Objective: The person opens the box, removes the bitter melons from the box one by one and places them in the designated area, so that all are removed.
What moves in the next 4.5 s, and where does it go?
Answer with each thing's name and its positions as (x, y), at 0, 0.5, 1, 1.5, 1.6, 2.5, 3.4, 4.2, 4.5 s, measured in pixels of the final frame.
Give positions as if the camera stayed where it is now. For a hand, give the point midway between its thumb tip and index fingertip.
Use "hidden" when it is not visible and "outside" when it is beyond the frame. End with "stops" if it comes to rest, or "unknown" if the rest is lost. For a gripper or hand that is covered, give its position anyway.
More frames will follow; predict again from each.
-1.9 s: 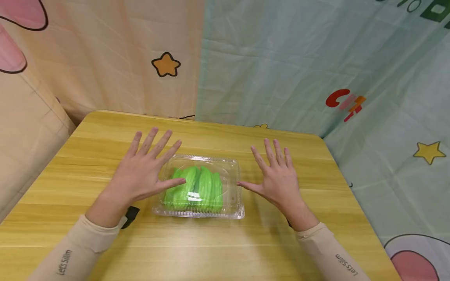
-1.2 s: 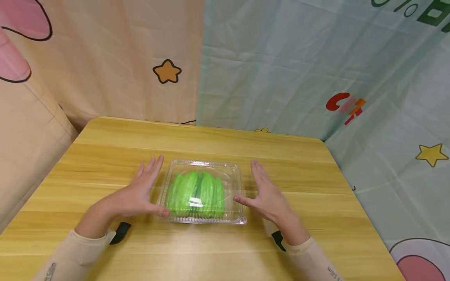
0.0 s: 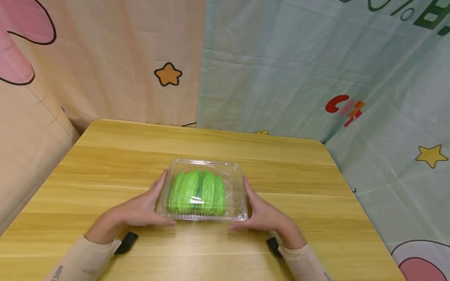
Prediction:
clear plastic clamshell box: (203, 192) (204, 189) (204, 189) (204, 188) (204, 187) (208, 184) stops
left hand: (168, 194) (169, 190) (169, 191) (168, 191) (169, 191) (170, 185) (169, 187) (175, 179) (176, 183)

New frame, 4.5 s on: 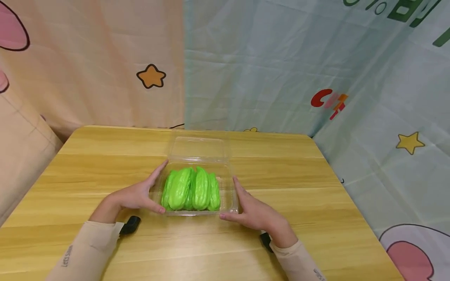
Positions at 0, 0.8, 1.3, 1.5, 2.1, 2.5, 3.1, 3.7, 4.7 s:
green bitter melon: (201, 188) (201, 188) (201, 188) (201, 188) (201, 188) (201, 188) (201, 188) (199, 186) (205, 177)
right hand: (227, 195) (221, 177) (214, 167) (214, 169) (203, 175) (202, 176) (196, 183) (195, 187) (201, 178)

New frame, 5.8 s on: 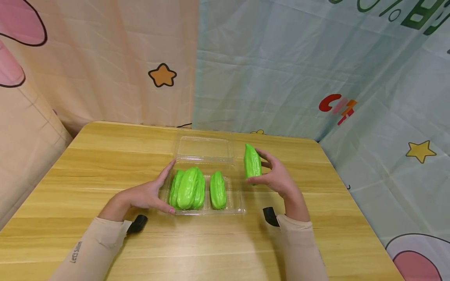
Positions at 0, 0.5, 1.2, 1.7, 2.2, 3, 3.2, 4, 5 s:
green bitter melon: (252, 163) (267, 164) (284, 173) (290, 177) (294, 176) stops
right hand: (250, 165) (265, 166) (282, 172) (289, 176) (295, 175) (295, 161) (293, 158) (273, 155) (245, 168)

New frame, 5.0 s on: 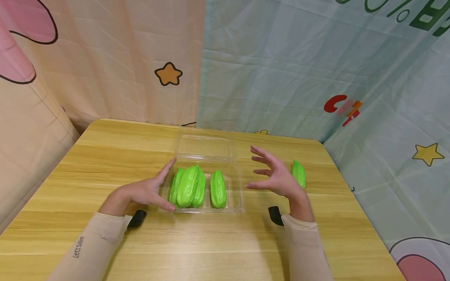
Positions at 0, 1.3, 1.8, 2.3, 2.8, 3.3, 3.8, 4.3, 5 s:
right hand: (248, 167) (221, 182) (214, 185) (210, 186) stops

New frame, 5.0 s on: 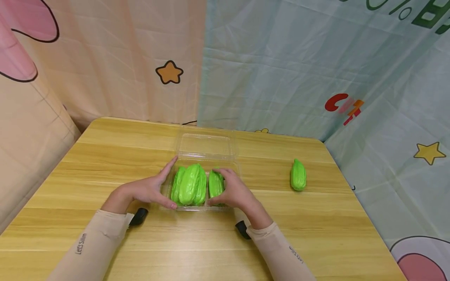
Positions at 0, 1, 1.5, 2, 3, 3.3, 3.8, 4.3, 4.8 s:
green bitter melon: (216, 187) (221, 177) (227, 174) (238, 168) (265, 165) (269, 166) (275, 170) (280, 174) (281, 174)
right hand: (208, 187) (214, 178) (220, 173) (232, 167) (260, 162) (264, 163) (271, 167) (277, 172) (277, 173)

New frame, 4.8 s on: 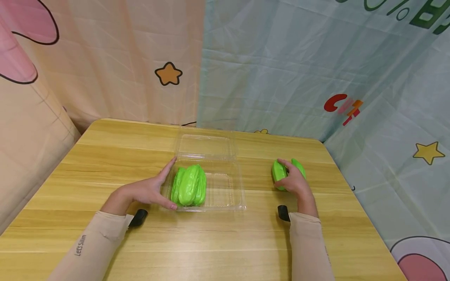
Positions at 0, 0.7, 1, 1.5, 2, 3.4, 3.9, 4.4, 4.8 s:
right hand: (276, 173) (280, 173) (278, 171) (274, 161) (267, 154) (238, 162) (224, 168) (216, 172) (206, 179)

